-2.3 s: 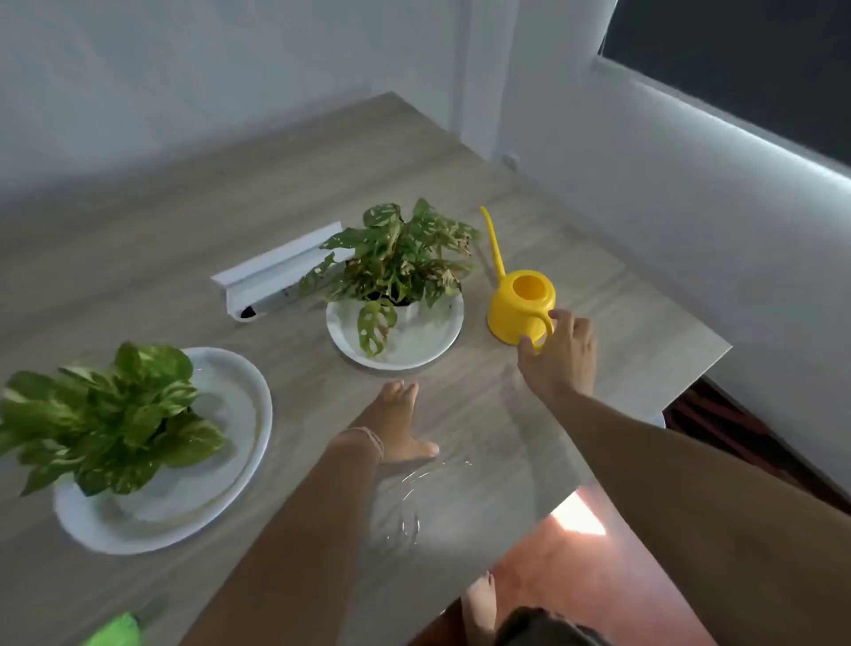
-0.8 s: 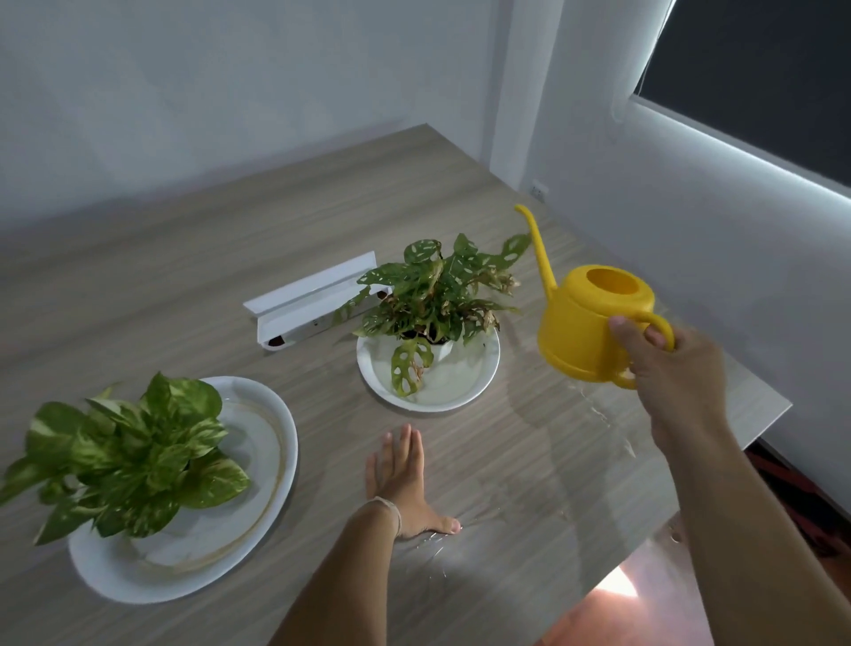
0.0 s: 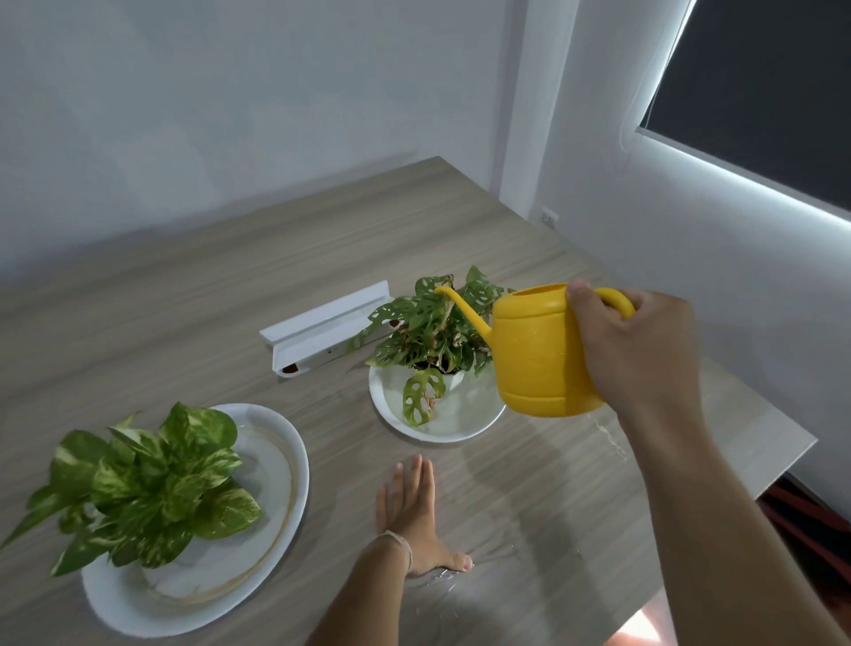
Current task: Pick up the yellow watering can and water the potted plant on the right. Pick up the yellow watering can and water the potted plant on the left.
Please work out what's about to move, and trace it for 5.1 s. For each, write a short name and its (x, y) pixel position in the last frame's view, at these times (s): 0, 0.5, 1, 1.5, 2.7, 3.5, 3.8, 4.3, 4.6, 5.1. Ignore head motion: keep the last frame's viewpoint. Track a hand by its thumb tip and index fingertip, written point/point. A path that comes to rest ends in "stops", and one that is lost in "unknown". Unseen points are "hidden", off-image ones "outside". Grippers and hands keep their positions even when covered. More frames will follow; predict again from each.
yellow watering can: (545, 350) (572, 350) (574, 362) (572, 379) (577, 362) (554, 403) (501, 408) (381, 433) (305, 463) (247, 572)
left hand: (473, 568)/(424, 458) (474, 570)/(424, 458) (474, 570)/(424, 460) (474, 568)/(425, 460) (474, 566)/(423, 459) (470, 562)/(420, 462) (439, 536)/(397, 466) (351, 565)/(325, 520) (301, 620)/(279, 569) (312, 624)/(279, 564)
right hand: (580, 275)/(601, 337) (601, 258)/(628, 304) (595, 271)/(629, 331) (609, 284)/(631, 338) (643, 287)/(653, 354) (619, 392)/(623, 443) (560, 402)/(559, 446) (434, 414)/(441, 480) (349, 439)/(356, 523) (244, 520)/(305, 605)

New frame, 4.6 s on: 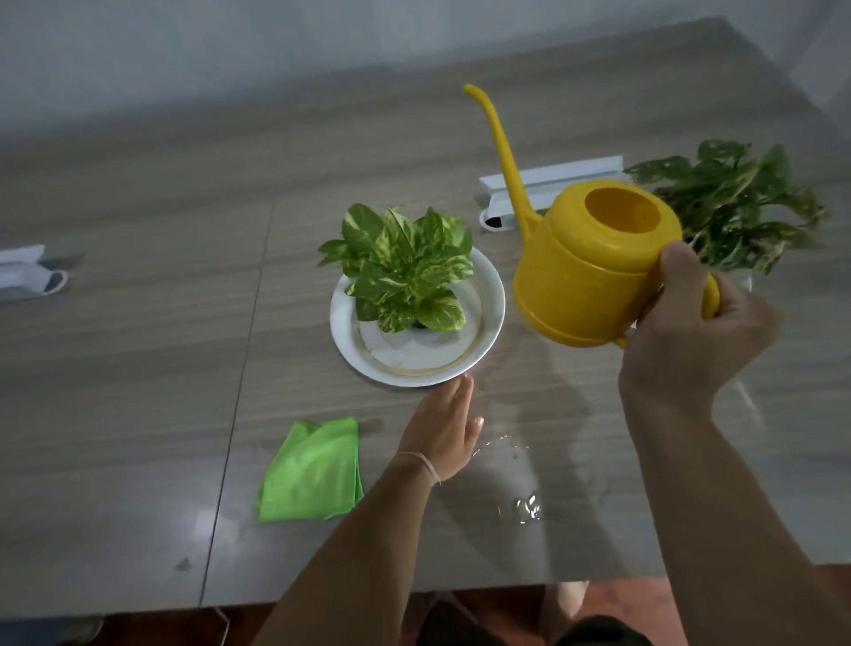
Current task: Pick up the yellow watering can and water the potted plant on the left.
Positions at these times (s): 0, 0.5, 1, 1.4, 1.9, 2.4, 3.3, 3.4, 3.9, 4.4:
yellow watering can: (592, 264) (515, 329) (494, 334) (510, 329) (526, 283) (513, 290) (514, 291) (516, 300) (522, 301) (547, 240)
right hand: (674, 242)/(662, 316) (582, 267)/(610, 357) (549, 247)/(590, 341) (556, 229)/(589, 312) (564, 164)/(600, 248) (546, 178)/(565, 247) (553, 179)/(576, 248) (555, 193)/(575, 258) (558, 200)/(584, 254) (655, 182)/(648, 280)

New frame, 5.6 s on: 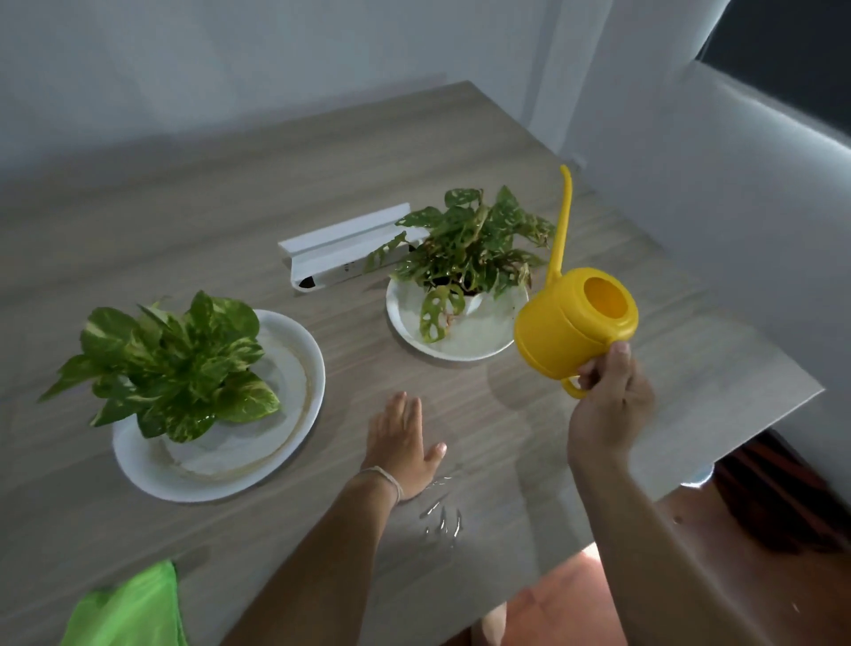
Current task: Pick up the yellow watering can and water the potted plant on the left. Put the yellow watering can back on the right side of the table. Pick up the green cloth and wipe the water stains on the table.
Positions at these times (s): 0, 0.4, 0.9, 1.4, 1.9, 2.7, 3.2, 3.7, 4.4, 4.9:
yellow watering can: (572, 324) (620, 298) (590, 300) (586, 308) (574, 307) stops
green cloth: (130, 611) (130, 611) (130, 611) (130, 611) (130, 611) (166, 629) (182, 620) (266, 582) (438, 467) (543, 412)
left hand: (439, 440)/(410, 394) (441, 443)/(403, 394) (441, 445)/(402, 396) (442, 445)/(404, 394) (412, 435)/(395, 390) (124, 617)/(111, 580) (143, 617)/(146, 580) (228, 582)/(211, 559) (380, 497)/(367, 459) (417, 459)/(403, 422)
right hand: (623, 345)/(582, 375) (664, 311)/(630, 338) (632, 308)/(615, 329) (628, 318)/(619, 337) (482, 416)/(491, 412) (195, 607)/(177, 580) (188, 609)/(187, 557) (242, 540)/(242, 525) (456, 440)/(452, 424) (574, 390)/(567, 368)

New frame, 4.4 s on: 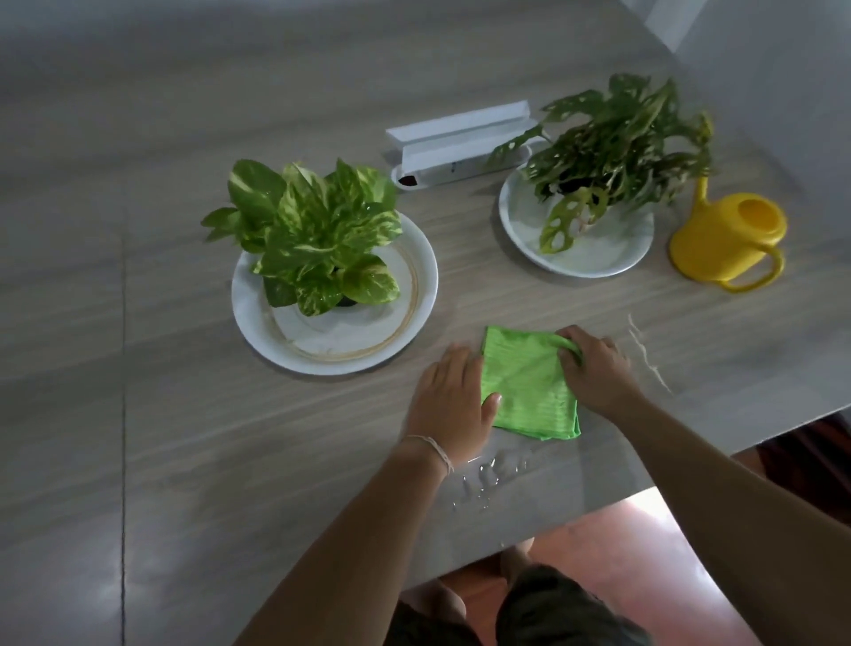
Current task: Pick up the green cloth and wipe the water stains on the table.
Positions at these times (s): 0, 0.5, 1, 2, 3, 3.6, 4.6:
green cloth: (531, 382) (649, 341) (687, 331) (667, 335) (753, 340) (649, 384) (665, 290)
left hand: (494, 396)/(478, 359) (527, 366)/(512, 331) (524, 358)/(507, 325) (524, 360)/(508, 323) (520, 357)/(505, 323) (515, 355)/(503, 326) (508, 362)/(507, 324)
right hand: (565, 355)/(560, 340) (699, 320)/(692, 298) (659, 316)/(676, 294) (631, 313)/(653, 288) (712, 309)/(750, 295) (606, 361)/(639, 331) (634, 266)/(657, 241)

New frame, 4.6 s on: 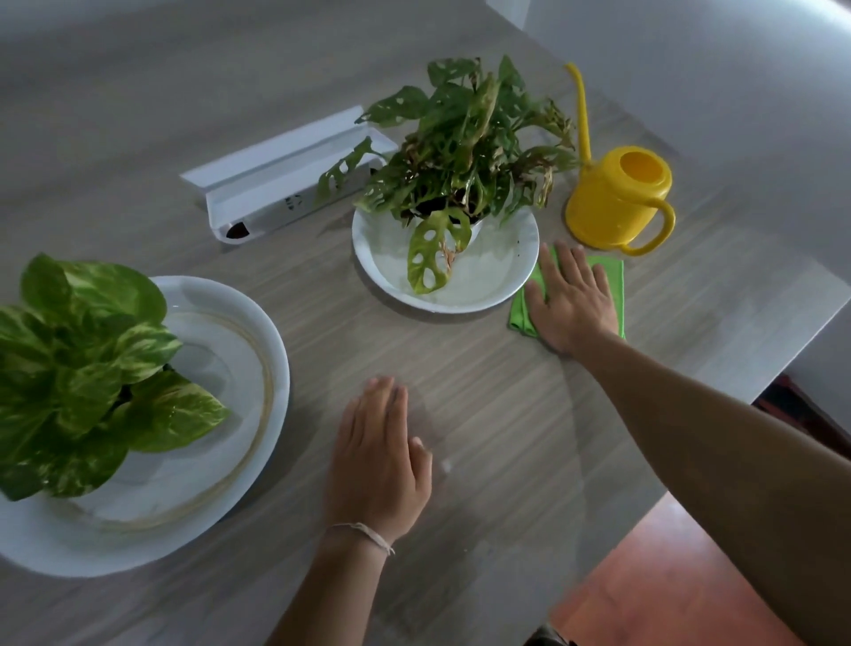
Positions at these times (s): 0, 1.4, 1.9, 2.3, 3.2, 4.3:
green cloth: (569, 297) (562, 413) (596, 296) (588, 318) (513, 497) (383, 362)
left hand: (409, 442)/(397, 392) (402, 441)/(392, 397) (399, 440)/(392, 398) (401, 443)/(398, 396) (367, 499)/(357, 446) (331, 512)/(316, 460)
right hand: (530, 279)/(547, 243) (504, 402)/(532, 349) (545, 281)/(576, 245) (536, 309)/(562, 268) (451, 496)/(480, 429) (333, 374)/(339, 323)

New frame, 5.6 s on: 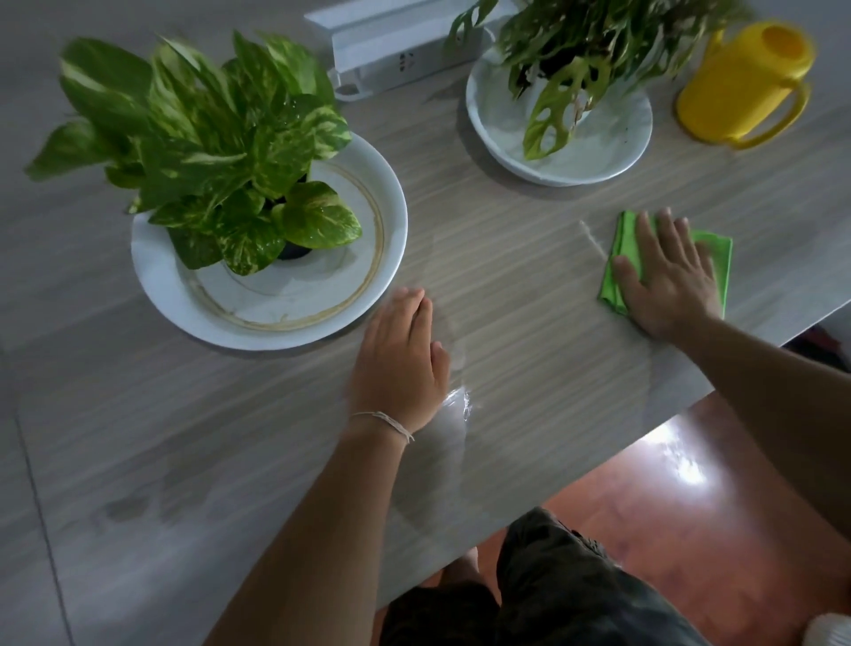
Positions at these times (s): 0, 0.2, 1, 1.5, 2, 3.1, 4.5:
green cloth: (668, 270) (662, 274) (515, 353) (482, 214) (535, 374) (413, 353) (532, 361)
left hand: (430, 344)/(421, 302) (433, 346)/(422, 304) (416, 347)/(417, 304) (422, 344)/(421, 304) (423, 351)/(418, 304) (215, 473)/(182, 435) (209, 475)/(187, 435)
right hand: (620, 256)/(645, 216) (609, 263)/(643, 225) (474, 344)/(481, 296) (435, 210)/(451, 168) (484, 383)/(490, 326) (358, 368)/(370, 304) (476, 371)/(493, 311)

